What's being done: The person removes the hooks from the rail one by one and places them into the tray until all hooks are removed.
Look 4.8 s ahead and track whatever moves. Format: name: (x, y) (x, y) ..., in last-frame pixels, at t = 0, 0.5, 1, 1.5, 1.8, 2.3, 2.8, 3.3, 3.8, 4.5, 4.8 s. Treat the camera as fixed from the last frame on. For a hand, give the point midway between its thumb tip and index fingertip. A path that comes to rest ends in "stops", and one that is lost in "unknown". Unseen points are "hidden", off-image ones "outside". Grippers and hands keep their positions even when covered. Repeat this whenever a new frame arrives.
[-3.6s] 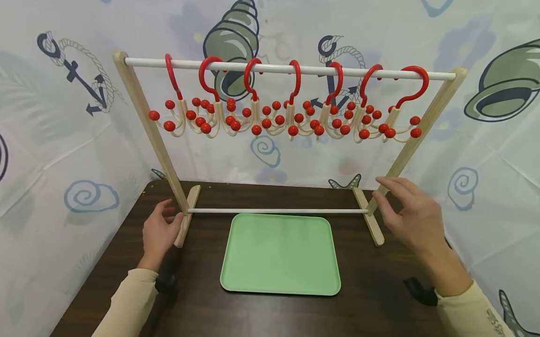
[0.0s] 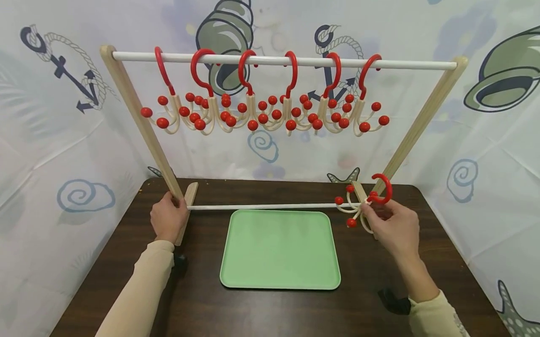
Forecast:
red and cream multi-prong hook: (364, 204) (329, 226) (319, 228) (319, 224) stops
right hand: (359, 204) (324, 223) (312, 222) (311, 220) (311, 220) (319, 221) (338, 207) (372, 136) (356, 103) (349, 100) (351, 100)

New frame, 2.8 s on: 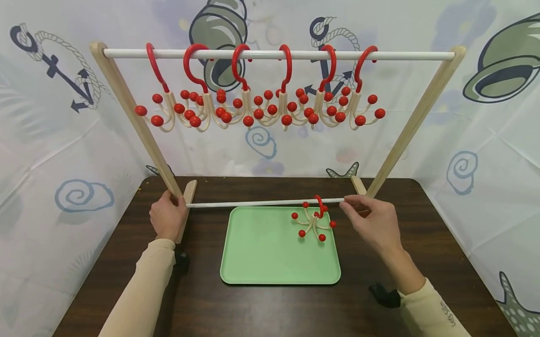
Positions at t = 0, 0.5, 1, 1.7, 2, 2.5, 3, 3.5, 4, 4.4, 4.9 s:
red and cream multi-prong hook: (354, 100) (354, 100) (354, 100) (355, 99) (355, 99) (369, 92) (394, 92) (383, 161) (342, 236) (332, 254) (325, 253)
right hand: (336, 202) (369, 129) (352, 97) (346, 94) (348, 94) (361, 87) (385, 87) (375, 158) (338, 233) (327, 252) (318, 250)

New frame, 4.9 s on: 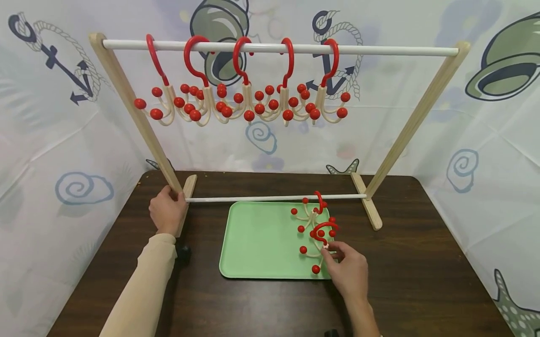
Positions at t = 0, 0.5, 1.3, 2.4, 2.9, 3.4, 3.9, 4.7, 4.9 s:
red and cream multi-prong hook: (321, 95) (321, 95) (321, 95) (321, 95) (321, 95) (321, 95) (320, 94) (327, 92) (332, 88)
right hand: (317, 247) (314, 243) (311, 242) (333, 238) (351, 171) (326, 103) (314, 95) (319, 93) (325, 88)

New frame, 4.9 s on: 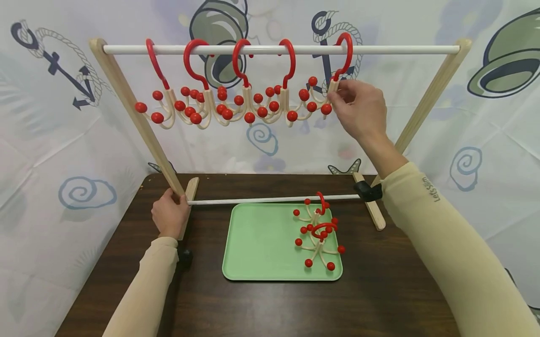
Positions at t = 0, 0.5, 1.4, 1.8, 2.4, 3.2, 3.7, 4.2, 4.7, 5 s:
red and cream multi-prong hook: (332, 88) (358, 81) (314, 186) (293, 200) (284, 207) (289, 214) stops
right hand: (325, 88) (348, 79) (305, 182) (285, 199) (275, 204) (283, 210) (288, 209) (292, 204) (291, 176) (291, 130)

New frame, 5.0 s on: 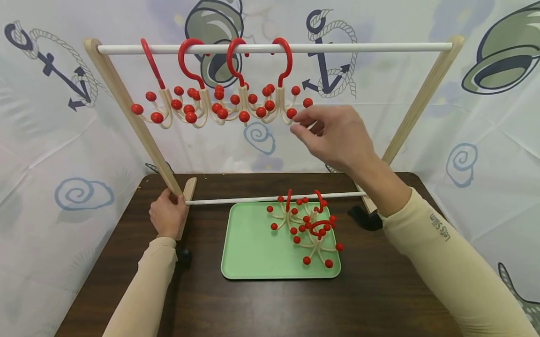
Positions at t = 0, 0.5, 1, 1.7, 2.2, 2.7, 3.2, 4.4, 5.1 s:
red and cream multi-prong hook: (280, 95) (280, 95) (279, 95) (283, 94) (292, 87) (305, 78) (326, 143) (291, 251) (291, 252)
right hand: (286, 128) (281, 91) (273, 93) (274, 97) (282, 90) (295, 80) (316, 144) (283, 255) (285, 250)

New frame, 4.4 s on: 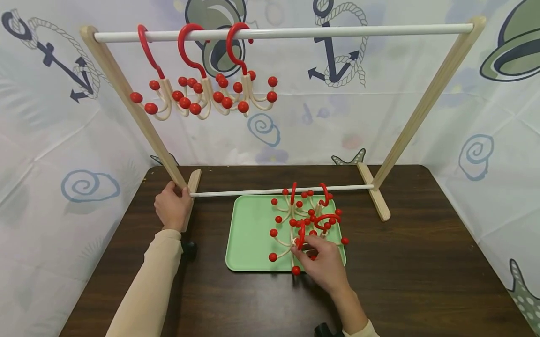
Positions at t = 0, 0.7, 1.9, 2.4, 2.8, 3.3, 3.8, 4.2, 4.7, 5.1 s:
right hand: (288, 250) (290, 244) (292, 243) (295, 244) (310, 235) (312, 204) (284, 145) (256, 96) (239, 82) (236, 85)

